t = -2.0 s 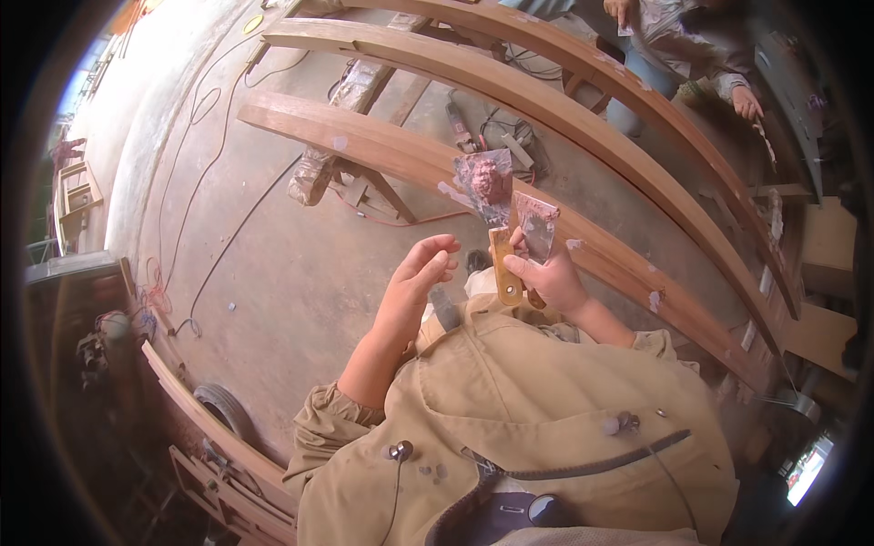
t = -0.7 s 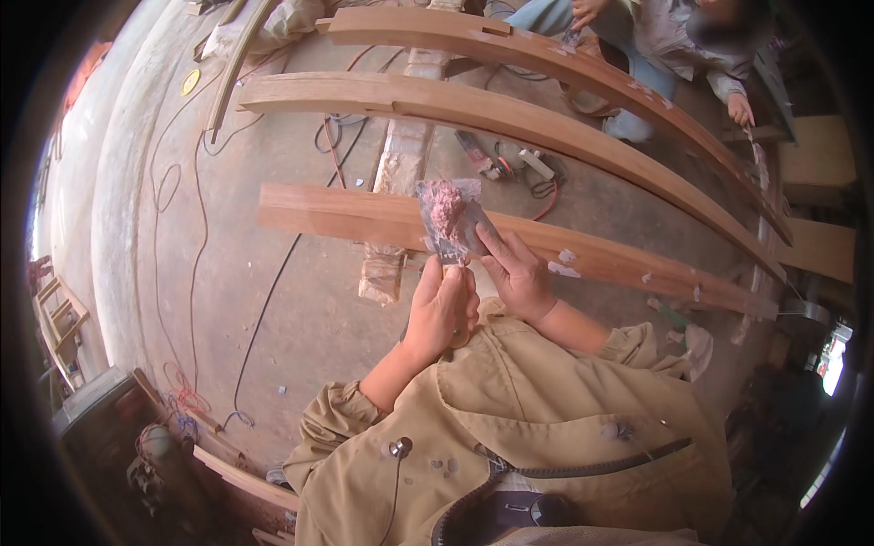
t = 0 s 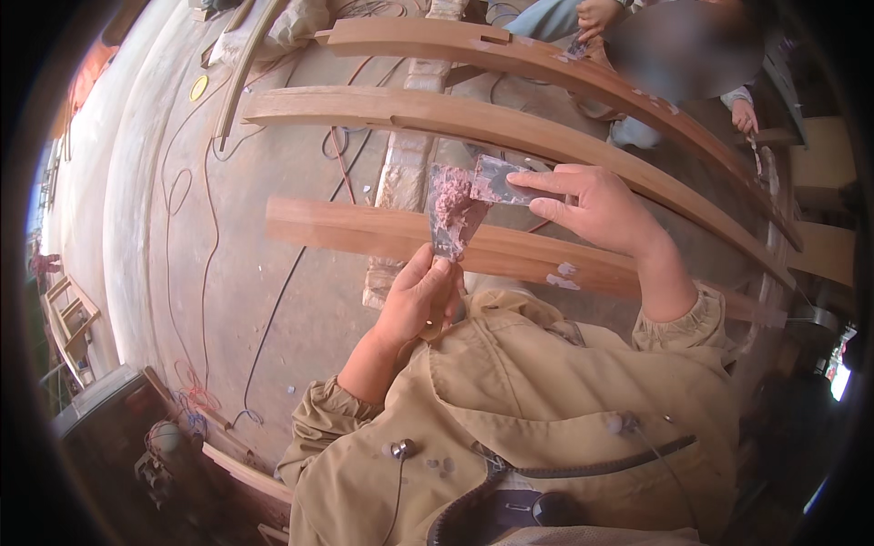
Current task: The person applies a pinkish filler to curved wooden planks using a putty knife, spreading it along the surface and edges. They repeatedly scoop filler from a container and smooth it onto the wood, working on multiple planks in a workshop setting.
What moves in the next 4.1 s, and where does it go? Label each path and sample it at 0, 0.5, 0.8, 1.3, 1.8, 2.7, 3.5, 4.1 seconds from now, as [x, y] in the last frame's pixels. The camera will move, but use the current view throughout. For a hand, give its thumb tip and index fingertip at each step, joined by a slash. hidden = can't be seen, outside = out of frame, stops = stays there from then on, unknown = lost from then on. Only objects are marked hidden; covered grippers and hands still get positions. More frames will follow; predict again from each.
wide putty knife heaped with pink filler: [451, 235] [453, 224] [424, 207] [292, 205] [306, 202] [315, 201] stops
narrow putty knife with wooden handle: [526, 186] [517, 170] [499, 135] [449, 175] [314, 91] [280, 100] [268, 92] [267, 92]
left hand: [444, 256]/[459, 258] [447, 253]/[456, 252] [417, 228]/[430, 230] [315, 201]/[309, 211] [328, 203]/[320, 211] stops
right hand: [540, 207]/[517, 177] [522, 184]/[501, 171] [507, 149]/[487, 138] [435, 163]/[432, 164] [309, 96]/[307, 91] [282, 95]/[283, 98] [271, 90]/[274, 88] [268, 91]/[273, 90]

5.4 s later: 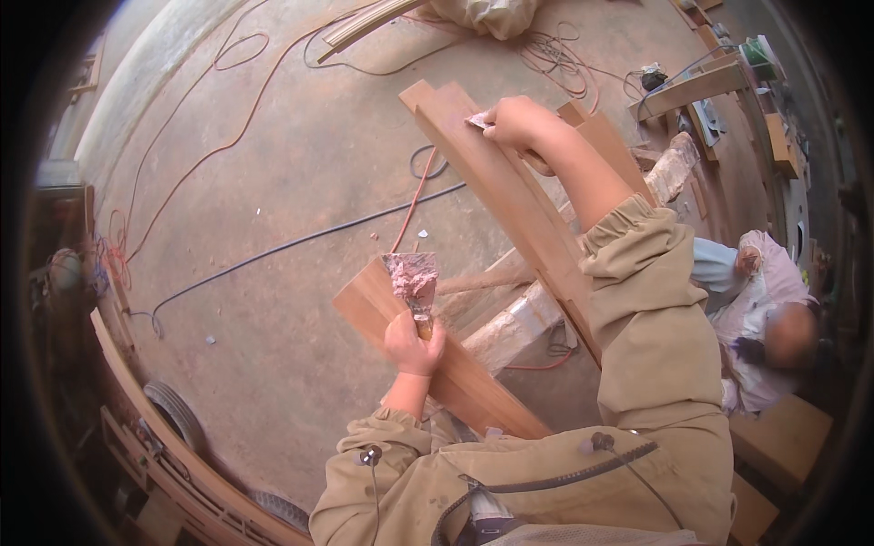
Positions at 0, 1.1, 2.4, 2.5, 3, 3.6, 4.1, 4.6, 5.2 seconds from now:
narrow putty knife with wooden handle: [496, 131] [507, 147] [506, 150] [520, 161] [530, 172] [525, 198] [542, 180] [542, 190] [528, 165]
right hand: [491, 127]/[493, 124] [500, 158]/[494, 142] [497, 160]/[487, 145] [510, 167]/[499, 152] [520, 174]/[514, 156] [513, 197]/[504, 179] [534, 187]/[525, 165] [537, 201]/[528, 181] [532, 176]/[516, 164]

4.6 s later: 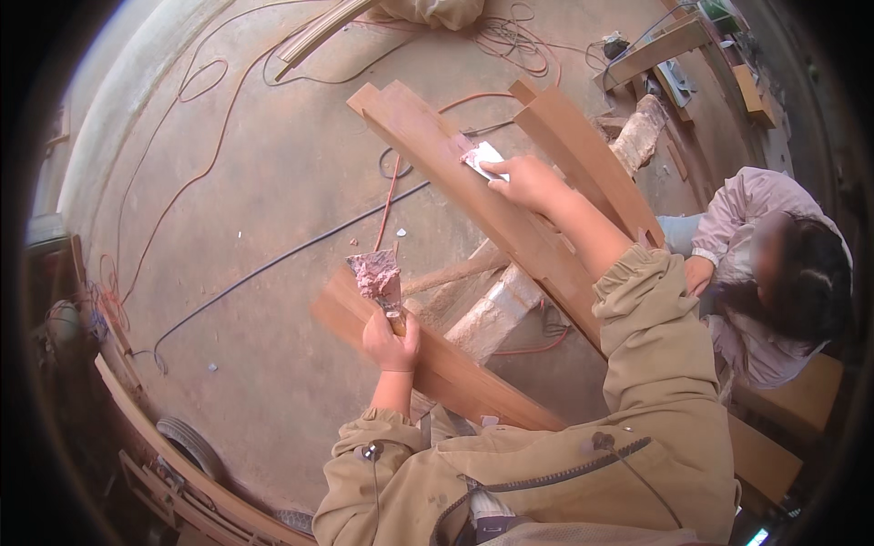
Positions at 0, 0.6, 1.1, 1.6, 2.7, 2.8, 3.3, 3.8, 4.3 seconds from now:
narrow putty knife with wooden handle: [498, 172] [480, 150] [497, 197] [511, 213] [521, 209] [508, 188] [502, 186] [509, 199] [525, 213]
right hand: [494, 184]/[483, 166] [484, 160]/[468, 151] [497, 210]/[490, 189] [504, 219]/[495, 200] [509, 212]/[503, 189] [499, 198]/[491, 175] [502, 194]/[487, 180] [517, 206]/[501, 200] [528, 217]/[515, 210]

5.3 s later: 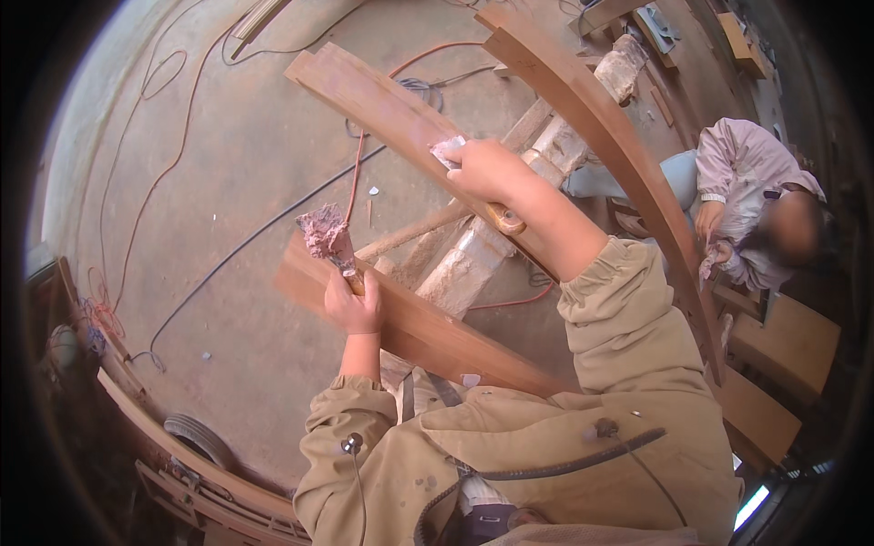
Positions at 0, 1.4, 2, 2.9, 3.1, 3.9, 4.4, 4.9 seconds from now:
narrow putty knife with wooden handle: [467, 173] [499, 201] [486, 201] [504, 198] [506, 191] [519, 193] [513, 179] [509, 189]
right hand: [457, 177]/[446, 160] [486, 204]/[474, 181] [475, 202]/[468, 184] [503, 211]/[492, 185] [494, 195]/[486, 170] [510, 206]/[503, 175] [509, 188]/[498, 168] [501, 195]/[493, 181]

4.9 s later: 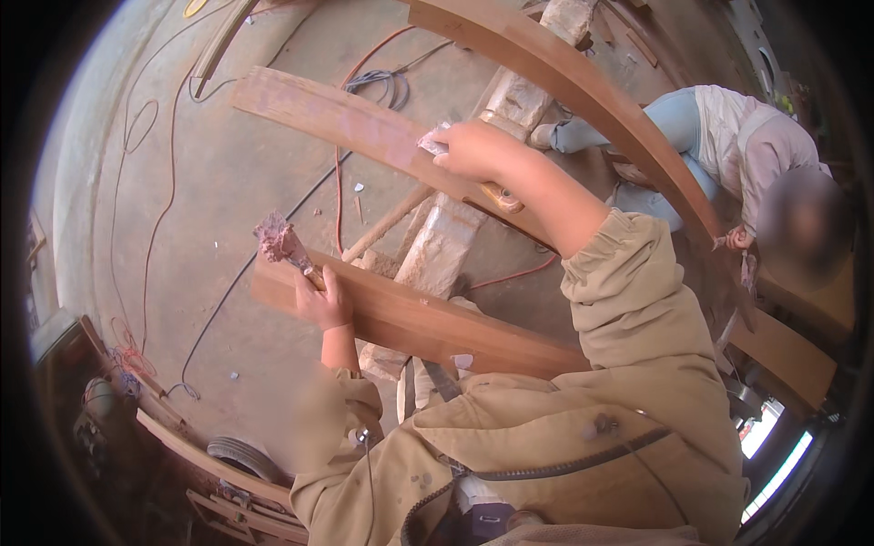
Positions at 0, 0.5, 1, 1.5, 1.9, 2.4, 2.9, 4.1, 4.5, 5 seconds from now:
wide putty knife heaped with pink filler: [289, 253] [284, 253] [293, 244] [295, 243] [275, 237] [201, 285] [202, 269] [237, 205] [498, 318] [674, 396]
narrow putty knife with wooden handle: [457, 157] [457, 179] [458, 191] [455, 229] [531, 380] [508, 376] hidden [524, 384] [573, 425] [665, 427]
curved wooden plank with filler spots: [453, 334] [453, 334] [453, 334] [453, 334] [548, 360] [521, 348] [519, 352] [563, 277] stops
left hand: [325, 268]/[314, 267] [324, 267]/[311, 265] [330, 262]/[315, 259] [332, 259]/[319, 263] [312, 249]/[301, 252] [232, 269]/[237, 270] [234, 271]/[235, 253] [280, 208]/[276, 200] [529, 329]/[522, 323] [665, 409]/[660, 402]
right hand: [448, 165]/[441, 153] [452, 194]/[439, 166] [450, 189]/[448, 177] [430, 221]/[436, 200] [525, 384]/[523, 372] [520, 370]/[516, 361] [547, 368]/[541, 347] [535, 384]/[532, 374] [580, 416]/[576, 415] [671, 429]/[669, 418]

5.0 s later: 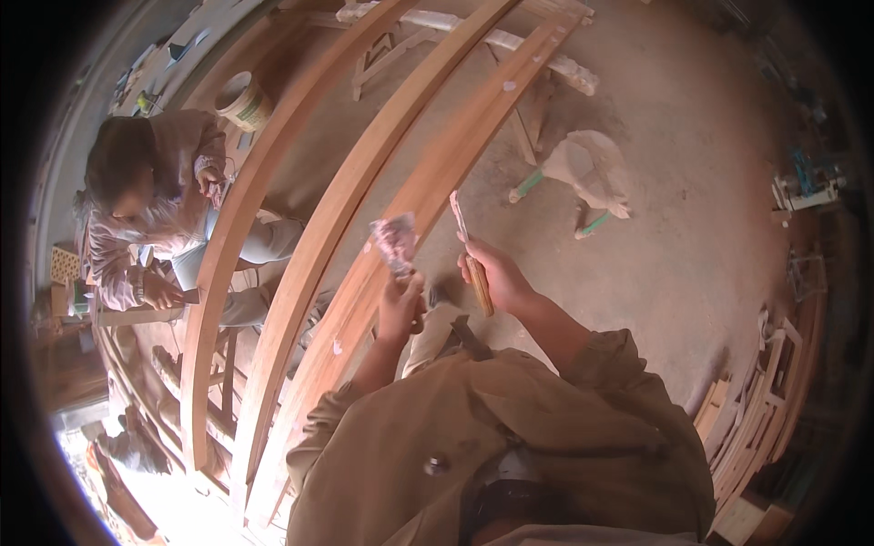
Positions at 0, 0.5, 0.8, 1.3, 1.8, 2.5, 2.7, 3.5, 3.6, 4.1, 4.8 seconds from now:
wide putty knife heaped with pink filler: [399, 255] [479, 124] [427, 106] [393, 89] [371, 75] [380, 79] [372, 99] [411, 127] [408, 128] [392, 129] [378, 134]
narrow putty knife with wooden handle: [470, 253] [482, 141] [434, 120] [408, 96] [388, 81] [392, 84] [389, 100] [435, 114] [432, 114] [415, 112] [405, 119]
curved wooden plank with filler spots: [358, 303] [358, 303] [358, 303] [501, 121] [473, 112] [447, 64] stops
curved pale wooden plank with notched edge: [315, 248] [315, 248] [315, 248] [315, 248] [315, 248] [436, 92] [443, 134] [403, 163] [395, 161] [402, 171] [351, 198]
left hand: [420, 276]/[417, 278] [485, 129]/[487, 138] [439, 117]/[441, 126] [407, 88]/[408, 101] [385, 75]/[387, 83] [392, 80]/[395, 87] [392, 96]/[394, 102] [430, 111]/[428, 116] [427, 110]/[423, 117] [411, 108]/[406, 113] [398, 109]/[393, 121]
right hand: [473, 240]/[458, 240] [493, 141]/[491, 143] [550, 106]/[541, 114] [535, 98]/[526, 98] [508, 89]/[501, 89] [457, 45]/[458, 49] [458, 80]/[463, 85] [441, 50]/[456, 55] [445, 42]/[460, 47] [475, 29]/[490, 38] [485, 8]/[494, 21]

